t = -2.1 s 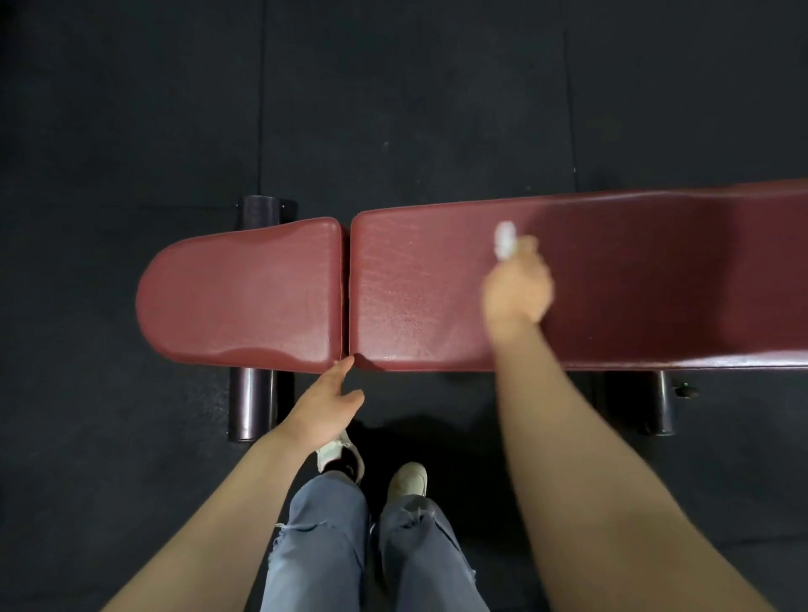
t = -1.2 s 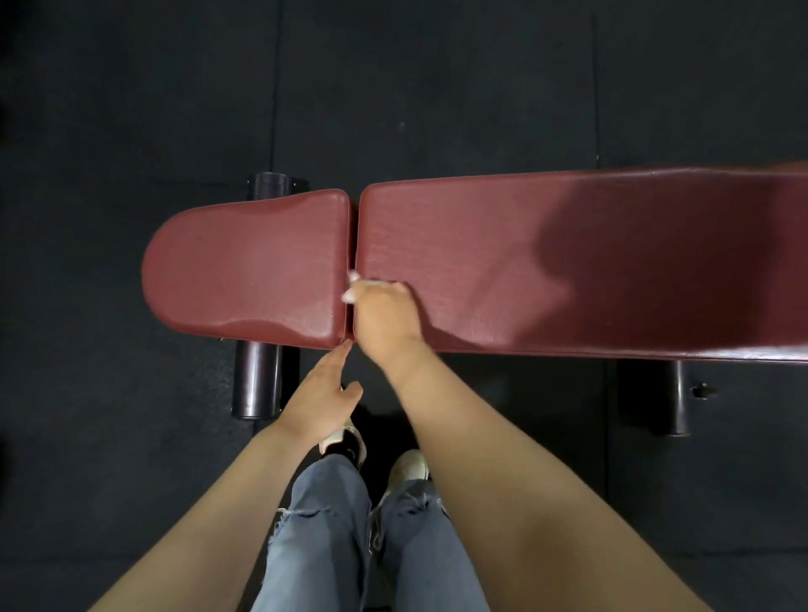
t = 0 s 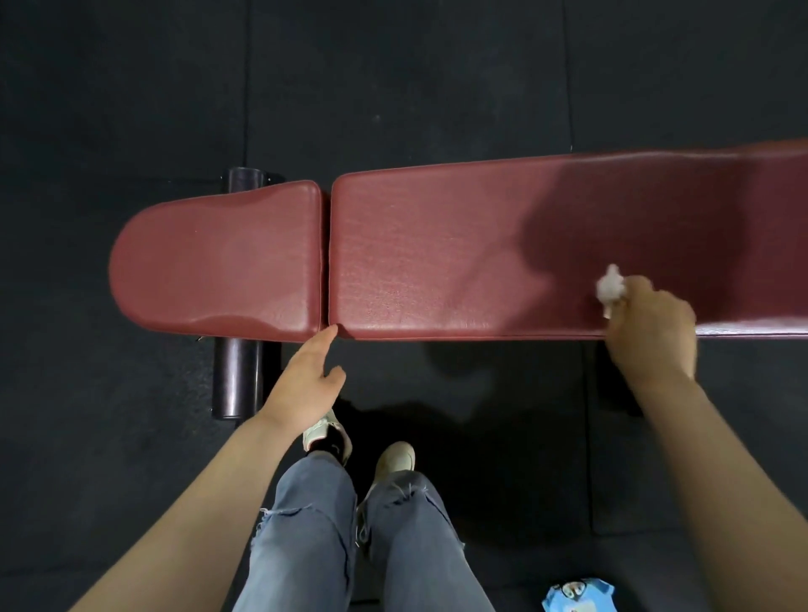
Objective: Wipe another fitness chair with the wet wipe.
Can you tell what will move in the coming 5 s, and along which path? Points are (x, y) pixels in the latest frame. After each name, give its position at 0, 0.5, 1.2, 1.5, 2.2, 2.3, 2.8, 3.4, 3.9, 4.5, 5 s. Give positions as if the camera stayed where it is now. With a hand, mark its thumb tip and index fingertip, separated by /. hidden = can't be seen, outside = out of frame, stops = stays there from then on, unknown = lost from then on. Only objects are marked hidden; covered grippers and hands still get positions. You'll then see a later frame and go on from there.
crumpled white wet wipe: (611, 289) (318, 313) (435, 300) (335, 325) (487, 318) (402, 325) (330, 215) (356, 206) (365, 260) (417, 254) (439, 312)
left hand: (336, 369)/(334, 323) (309, 371)/(325, 322) (324, 353)/(323, 312) (320, 330)/(318, 309) (337, 349)/(332, 312) (326, 334)/(324, 304) (290, 319)/(297, 292) (318, 318)/(321, 282) (341, 299)/(344, 251) (361, 287)/(361, 235) (370, 281)/(380, 228)
right hand: (628, 312)/(631, 310) (340, 325)/(326, 317) (440, 334)/(430, 320) (337, 343)/(327, 338) (511, 338)/(506, 326) (432, 334)/(425, 324) (350, 221)/(338, 222) (378, 209)/(363, 206) (390, 265)/(379, 254) (443, 271)/(432, 254) (458, 345)/(450, 327)

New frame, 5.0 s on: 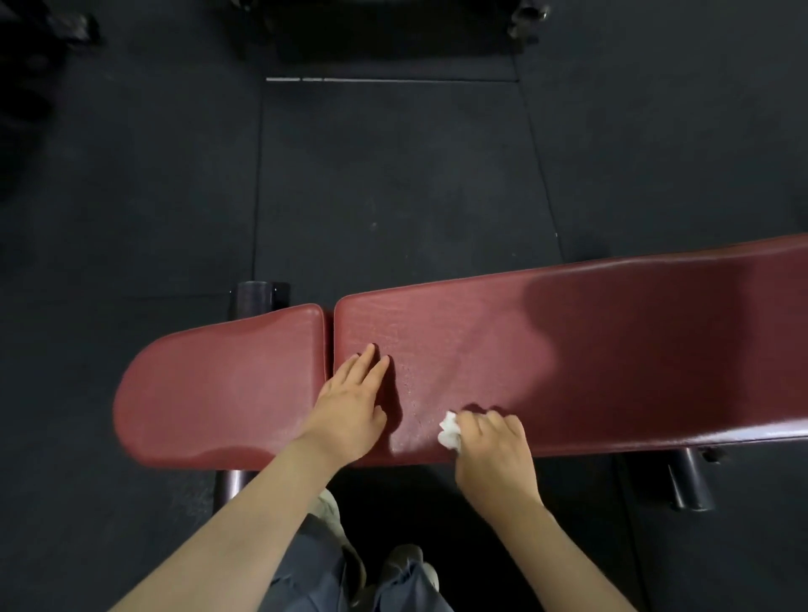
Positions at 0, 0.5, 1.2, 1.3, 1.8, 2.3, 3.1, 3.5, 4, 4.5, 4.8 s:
crumpled white wet wipe: (449, 430) (478, 396) (549, 429) (558, 435) (552, 272) (607, 436) outside hidden hidden hidden outside
left hand: (376, 403)/(383, 348) (388, 393)/(410, 339) (415, 391)/(436, 337) (424, 389)/(449, 335) (430, 390)/(451, 335) (432, 444)/(447, 381) outside unknown
right hand: (474, 467)/(463, 448) (499, 423)/(490, 410) (565, 467)/(552, 443) (579, 468)/(568, 450) (560, 289)/(567, 280) (628, 461)/(620, 439) outside unknown

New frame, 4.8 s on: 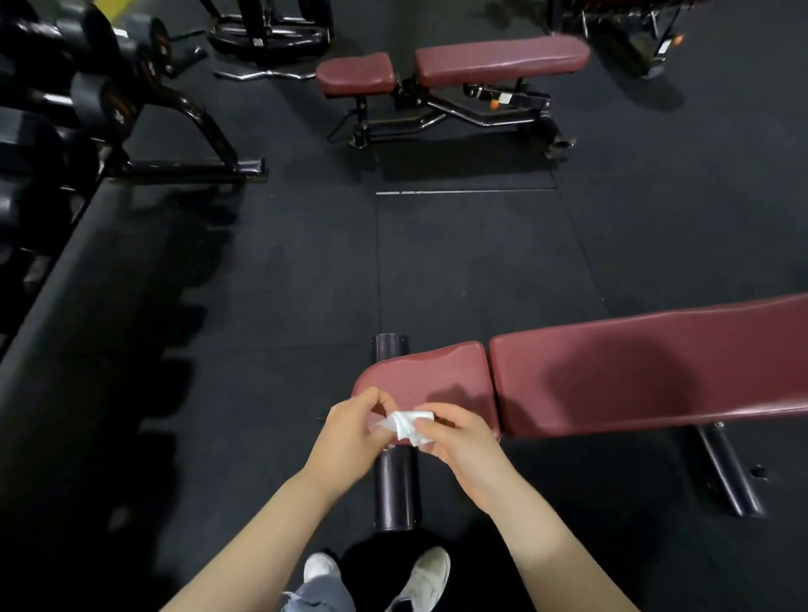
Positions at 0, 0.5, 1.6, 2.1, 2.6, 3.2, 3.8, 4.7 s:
crumpled white wet wipe: (407, 425) (412, 406) (404, 353) (476, 358) (407, 378) (424, 386) (459, 392) (353, 433)
left hand: (396, 424)/(396, 422) (370, 414)/(377, 410) (346, 403)/(361, 396) (340, 408)/(355, 397) (339, 408)/(356, 400) (336, 408)/(355, 401) (337, 409)/(355, 398) (344, 411)/(360, 399)
right hand: (417, 422)/(410, 410) (417, 403)/(421, 394) (410, 358)/(411, 355) (477, 360)/(482, 356) (415, 382)/(413, 384) (433, 388)/(432, 392) (466, 400)/(466, 401) (364, 446)/(359, 441)

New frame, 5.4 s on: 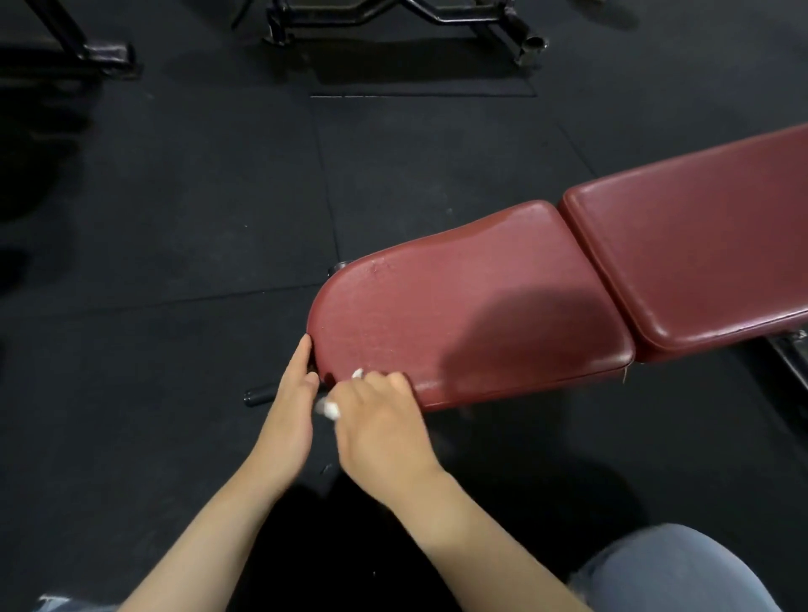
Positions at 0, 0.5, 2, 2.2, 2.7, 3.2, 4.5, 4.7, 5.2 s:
crumpled white wet wipe: (331, 408) (552, 353) (315, 303) (336, 344) (353, 322) (372, 309) (431, 231) (484, 333) (507, 328)
left hand: (308, 371)/(307, 335) (315, 368)/(315, 330) (268, 352)/(294, 329) (284, 343)/(300, 328) (311, 339)/(338, 328) (323, 354)/(322, 313) (372, 339)/(359, 289) (368, 328)/(351, 280) (379, 312)/(358, 266)
right hand: (352, 413)/(338, 415) (551, 369)/(552, 355) (326, 294)/(319, 299) (342, 334)/(342, 343) (365, 312)/(356, 324) (386, 304)/(376, 313) (444, 242)/(443, 233) (490, 341)/(493, 341) (513, 334)/(514, 334)

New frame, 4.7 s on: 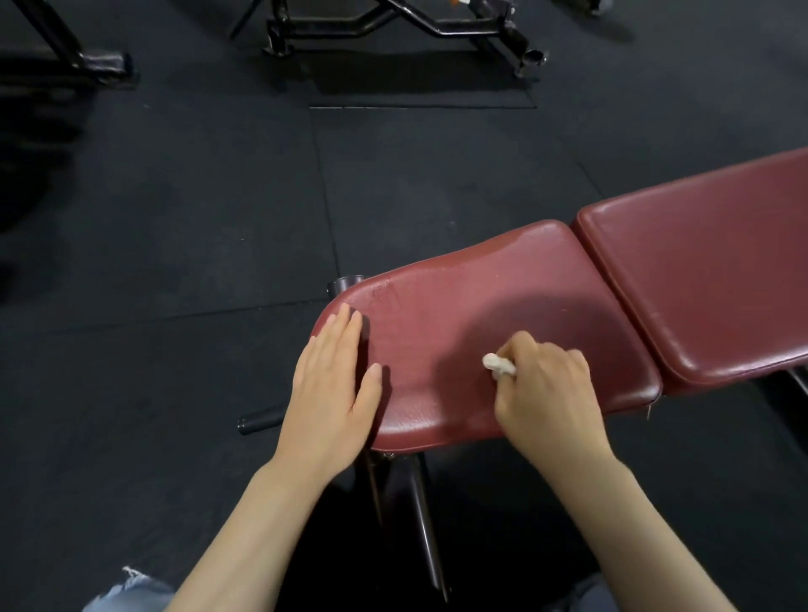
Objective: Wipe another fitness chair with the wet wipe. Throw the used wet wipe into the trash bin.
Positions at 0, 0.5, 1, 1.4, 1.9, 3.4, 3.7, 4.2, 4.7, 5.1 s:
crumpled white wet wipe: (499, 365) (520, 360) (521, 321) (510, 213) (542, 248) (615, 413) (709, 411) outside outside outside
left hand: (375, 362)/(355, 307) (386, 344)/(362, 292) (400, 350)/(375, 297) (413, 354)/(386, 302) (409, 360)/(382, 307) (490, 383)/(461, 316) outside unknown
right hand: (506, 373)/(510, 375) (530, 366)/(532, 367) (545, 325)/(548, 326) (531, 222)/(532, 212) (565, 250)/(570, 249) outside outside unknown

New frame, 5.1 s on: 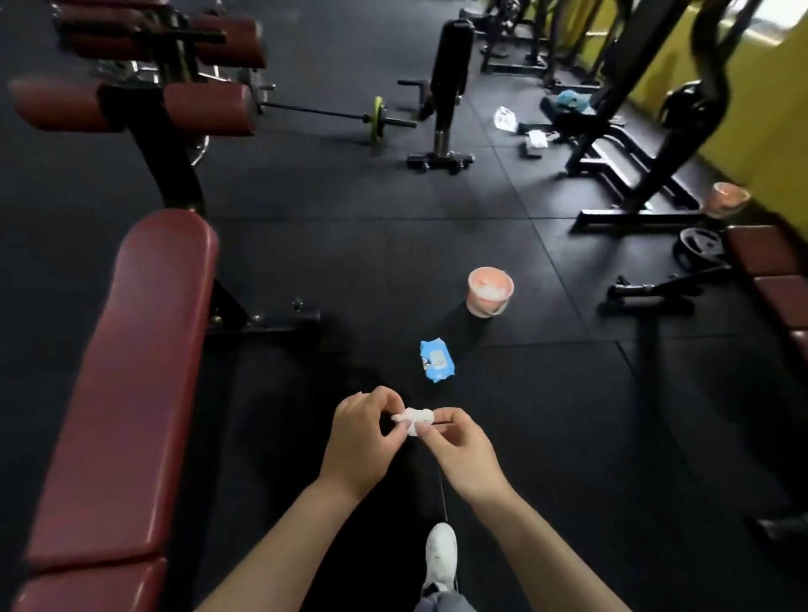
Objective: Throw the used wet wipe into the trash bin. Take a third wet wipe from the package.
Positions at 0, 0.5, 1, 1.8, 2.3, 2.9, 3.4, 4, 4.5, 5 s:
crumpled white wet wipe: (415, 420) (491, 359) (503, 319) (514, 273) (493, 290) stops
blue wet wipe package: (437, 360) (437, 360) (437, 360) (437, 360) (437, 360) (437, 360) (437, 360) (437, 360) (439, 361) (474, 309)
left hand: (404, 420)/(400, 417) (536, 320)/(541, 300) (529, 239)/(540, 229) (492, 194)/(489, 187) (475, 191)/(471, 187) (441, 222)/(438, 217) (432, 267)/(428, 263) (441, 289)/(437, 280) (455, 291)/(451, 281) (471, 292)/(463, 286)
right hand: (420, 423)/(425, 422) (554, 307)/(548, 322) (546, 241)/(544, 246) (538, 193)/(540, 196) (525, 199)/(528, 205) (491, 224)/(493, 224) (466, 289)/(469, 289) (454, 352)/(455, 354) (449, 349)/(446, 351) (486, 307)/(484, 309)

